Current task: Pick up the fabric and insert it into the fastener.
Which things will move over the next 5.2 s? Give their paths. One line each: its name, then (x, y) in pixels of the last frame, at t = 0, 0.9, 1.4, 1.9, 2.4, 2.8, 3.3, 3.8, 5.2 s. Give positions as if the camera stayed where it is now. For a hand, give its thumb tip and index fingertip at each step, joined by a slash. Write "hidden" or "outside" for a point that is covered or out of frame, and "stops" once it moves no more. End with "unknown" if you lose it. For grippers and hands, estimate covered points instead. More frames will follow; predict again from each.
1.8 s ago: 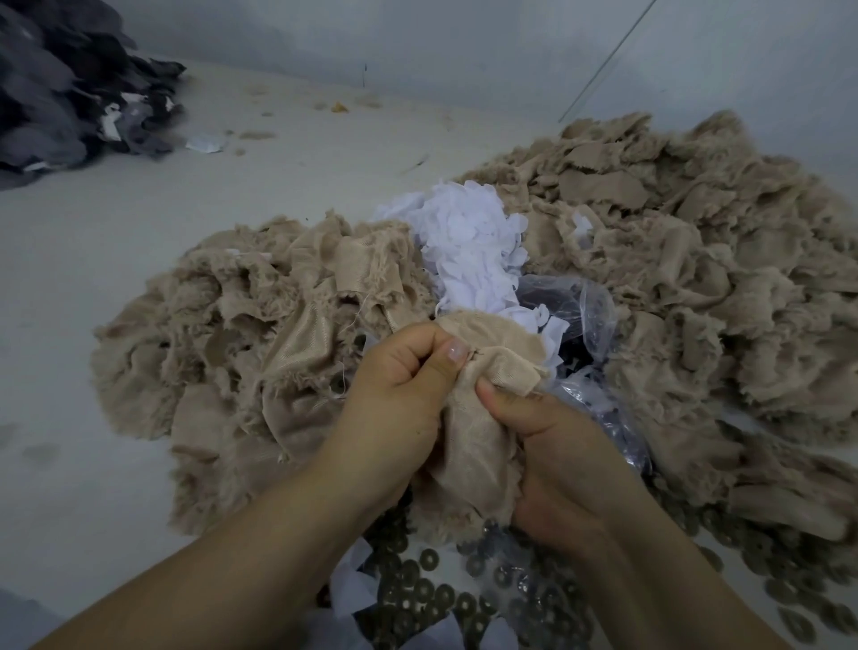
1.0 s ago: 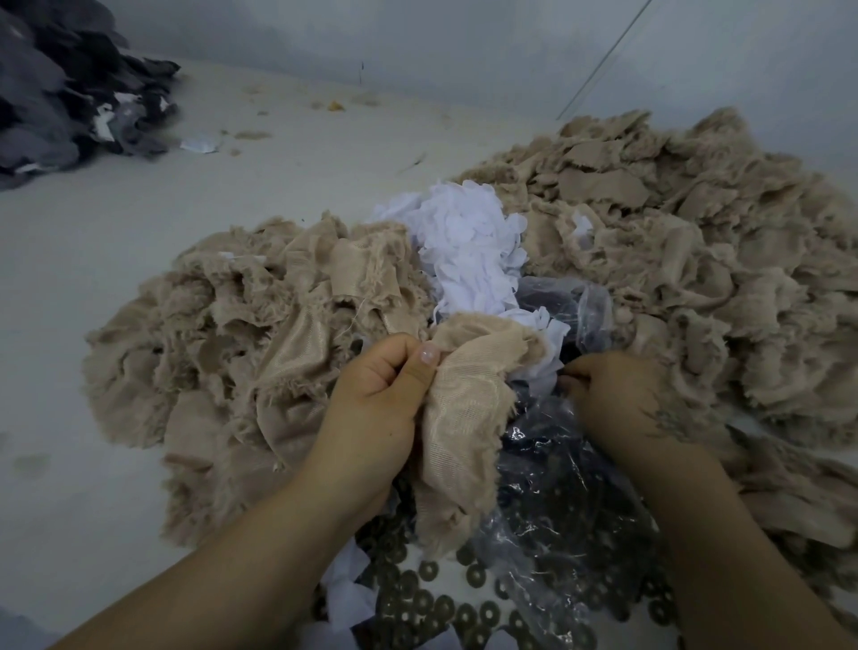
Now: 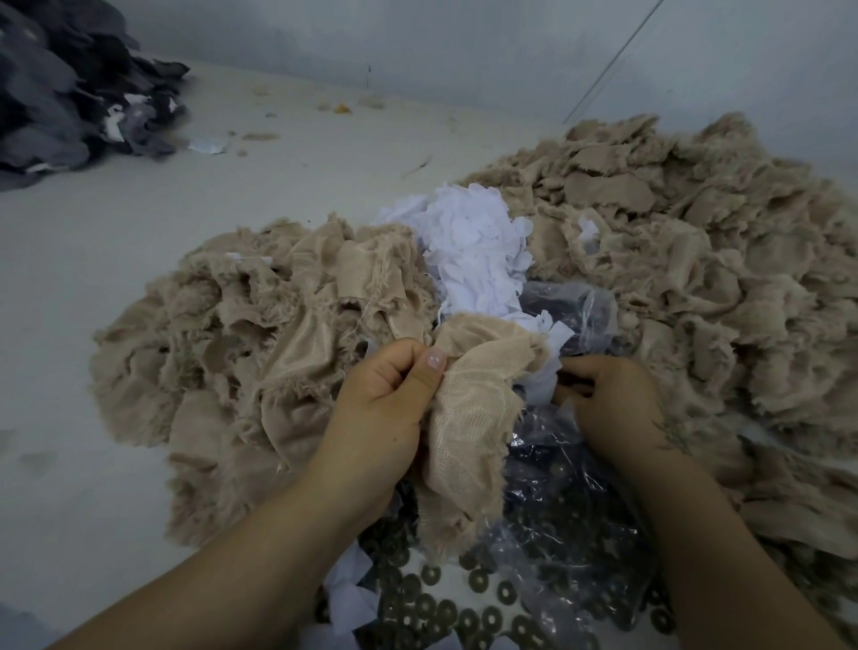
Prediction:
beige plush fabric piece: (469, 426) (473, 428) (477, 427) (482, 436) (477, 436) (486, 432) (484, 416) (501, 417) (513, 428)
left hand: (437, 349)/(445, 394) (459, 358)/(463, 394) (477, 366)/(464, 385) (478, 379)/(459, 396) (470, 376)/(461, 399) (441, 378)/(469, 364) (468, 400)/(481, 397) (468, 414)/(490, 413) (492, 433)/(510, 430)
right hand: (552, 391)/(533, 372) (483, 410)/(468, 380) (477, 388)/(474, 391) (479, 367)/(480, 397) (478, 381)/(479, 375) (476, 382)/(480, 363) (479, 398)/(475, 378) (656, 504)/(668, 507) (620, 382)/(611, 388)

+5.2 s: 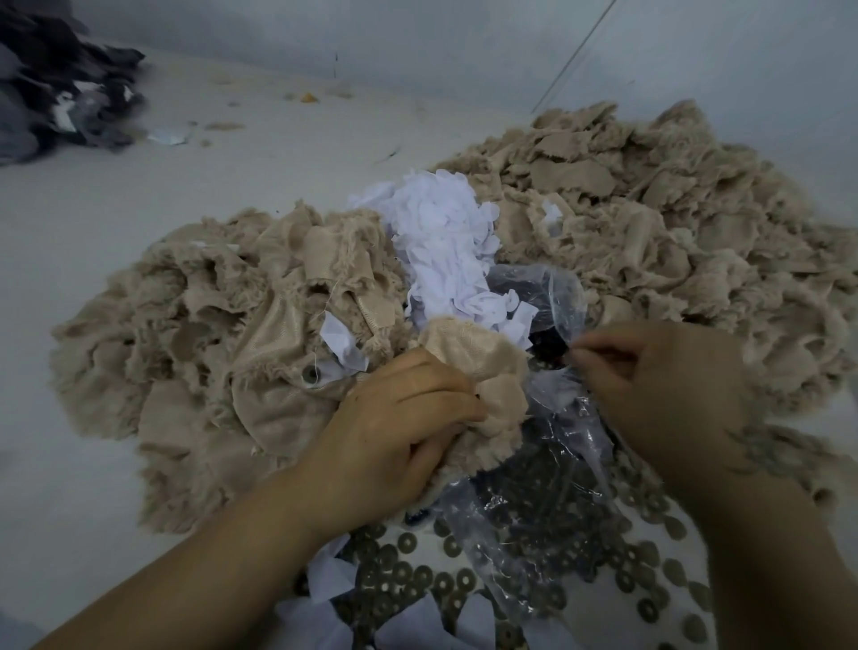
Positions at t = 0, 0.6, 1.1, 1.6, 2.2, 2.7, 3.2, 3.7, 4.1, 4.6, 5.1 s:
beige plush fabric piece: (480, 399) (454, 412) (453, 413) (448, 412) (443, 418) (453, 418) (453, 421) (456, 404) (455, 411) stops
olive plastic washer: (572, 347) (460, 378) (465, 375) (462, 376) hidden hidden hidden hidden (458, 407) (446, 420) (444, 404)
left hand: (460, 405)/(477, 401) (457, 391)/(453, 382) (466, 396)/(459, 384) (458, 386)/(451, 379) (458, 380)/(458, 337) (450, 374)/(446, 357) (452, 378)/(447, 367) (445, 367)/(455, 359) (450, 340)/(423, 375) (439, 338)/(437, 371) (419, 331)/(437, 354)
right hand: (579, 353)/(571, 359) (472, 371)/(464, 357) (472, 370)/(465, 354) (476, 369)/(468, 355) (469, 370)/(464, 355) (469, 372)/(463, 361) (467, 372)/(463, 365) (483, 338)/(450, 396) (462, 367)/(429, 347) (458, 353)/(430, 352) (473, 344)/(439, 338)

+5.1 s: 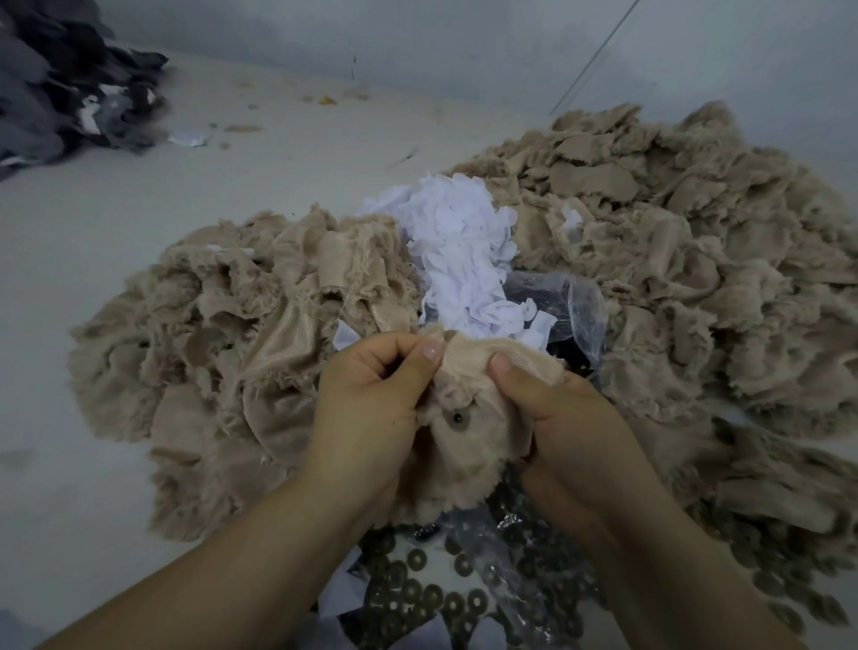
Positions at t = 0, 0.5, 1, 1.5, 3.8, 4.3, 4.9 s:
left hand: (433, 342)/(451, 366) (496, 372)/(455, 378) (461, 360)/(464, 387) (461, 365)/(467, 380) (443, 360)/(450, 368) (459, 368)/(466, 376) (457, 363)/(465, 368)
right hand: (489, 357)/(454, 349) (473, 368)/(449, 357) (468, 376)/(440, 371) (471, 378)/(436, 371) (499, 428)/(509, 421) (494, 388)/(487, 358) (483, 379)/(488, 386)

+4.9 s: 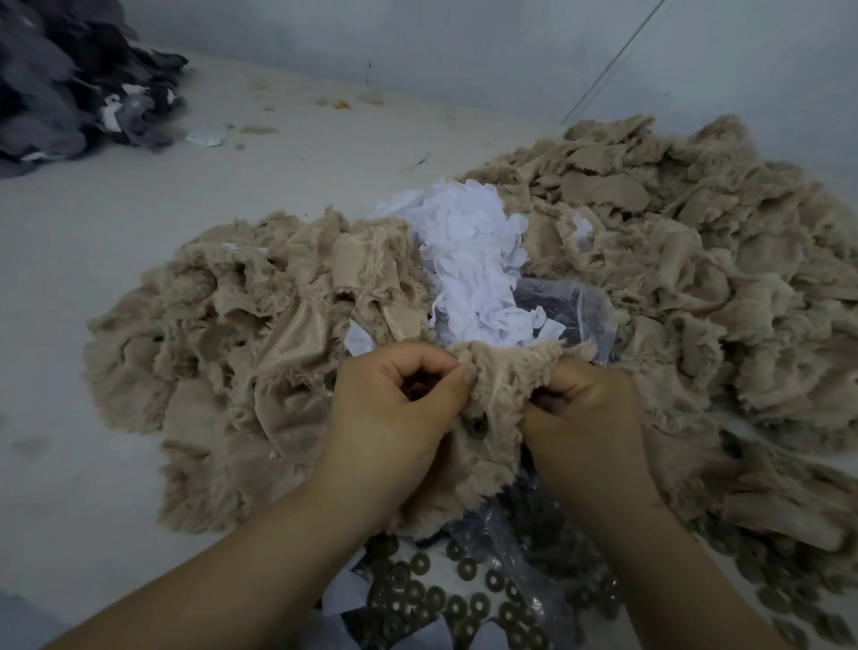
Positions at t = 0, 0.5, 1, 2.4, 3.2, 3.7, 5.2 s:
beige plush fabric piece: (476, 432) (484, 430) (482, 429) (484, 438) (458, 448) stops
white fabric strip: hidden hidden hidden hidden (513, 326) (516, 325) (491, 331)
olive plastic washer: (476, 426) (476, 420) hidden (486, 440) (492, 459) (497, 454) (493, 449)
left hand: (467, 367)/(475, 371) (466, 365)/(476, 375) (468, 364)/(476, 381) (472, 379)/(472, 383) (482, 319)/(487, 318) (506, 326)/(518, 296) (464, 312)/(474, 334)
right hand: (492, 384)/(496, 391) (485, 381)/(497, 395) (530, 362)/(552, 429) (494, 381)/(498, 396) (498, 399)/(505, 330) (502, 391)/(538, 313) (483, 389)/(505, 283)

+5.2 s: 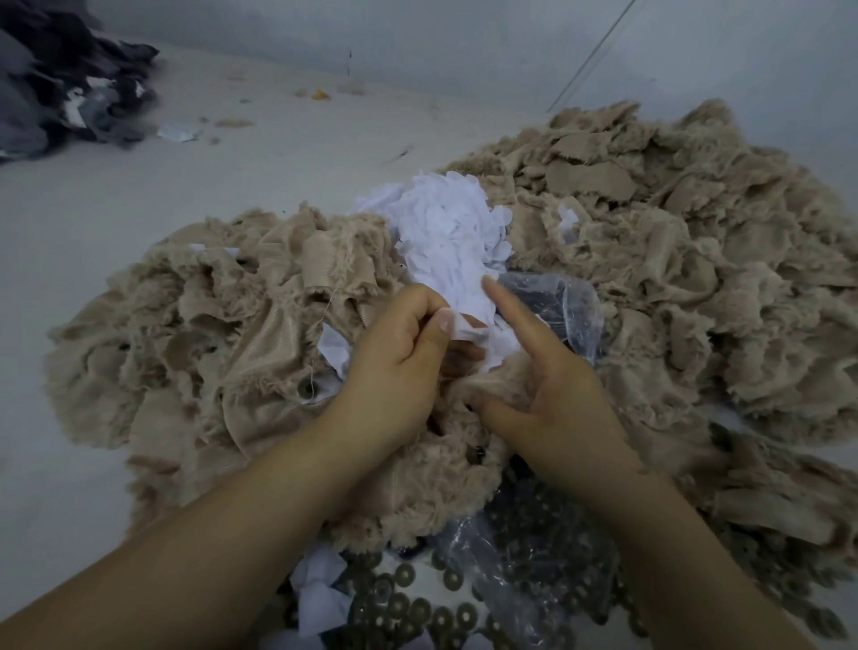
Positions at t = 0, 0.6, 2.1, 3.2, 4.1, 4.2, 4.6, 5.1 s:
beige plush fabric piece: (442, 458) (435, 449) (439, 454) (419, 471) (426, 460) (425, 461) (423, 463) (437, 445)
white fabric strip: (472, 331) (455, 328) (430, 334) (451, 429) (481, 443) (480, 444) (479, 440) (486, 443)
olive plastic washer: (476, 454) hidden (496, 446) hidden hidden hidden hidden hidden
left hand: (444, 312)/(454, 335) (436, 310)/(439, 311) (426, 295)/(424, 317) (448, 388)/(447, 418) (457, 383)/(448, 395) (460, 383)/(448, 393) (459, 381)/(445, 386) (464, 374)/(446, 384)
right hand: (466, 392)/(485, 281) (467, 368)/(471, 321) (489, 378)/(490, 333) (467, 361)/(470, 347) (449, 371)/(461, 352) (459, 389)/(460, 355) (449, 372)/(458, 354) (453, 371)/(453, 360)

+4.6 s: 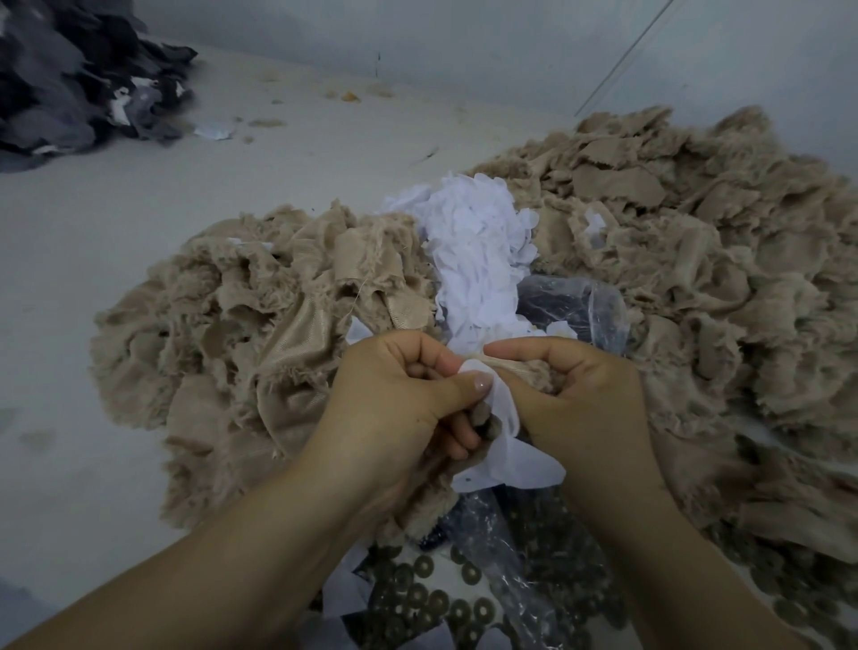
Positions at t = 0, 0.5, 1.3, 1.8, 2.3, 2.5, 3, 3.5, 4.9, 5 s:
beige plush fabric piece: (449, 456) (463, 439) (460, 437) (469, 442) (469, 438) (471, 439) (489, 431) stops
white fabric strip: (504, 437) (511, 440) (515, 429) (517, 436) (515, 431) (514, 438) (523, 438) (520, 427) stops
left hand: (485, 379)/(472, 382) (490, 372)/(473, 380) (474, 370)/(479, 385) (480, 359)/(473, 385) (471, 362)/(465, 381) (473, 370)/(467, 388) (471, 395)/(504, 375) (471, 385)/(488, 368) (472, 391)/(489, 372) (472, 393)/(491, 375)
right hand: (478, 368)/(486, 351) (482, 367)/(481, 357) (493, 361)/(496, 349) (489, 361)/(492, 350) (489, 367)/(493, 344) (487, 373)/(489, 358) (498, 367)/(490, 354) (500, 364)/(493, 356) (616, 521)/(623, 511) (611, 514)/(636, 515)

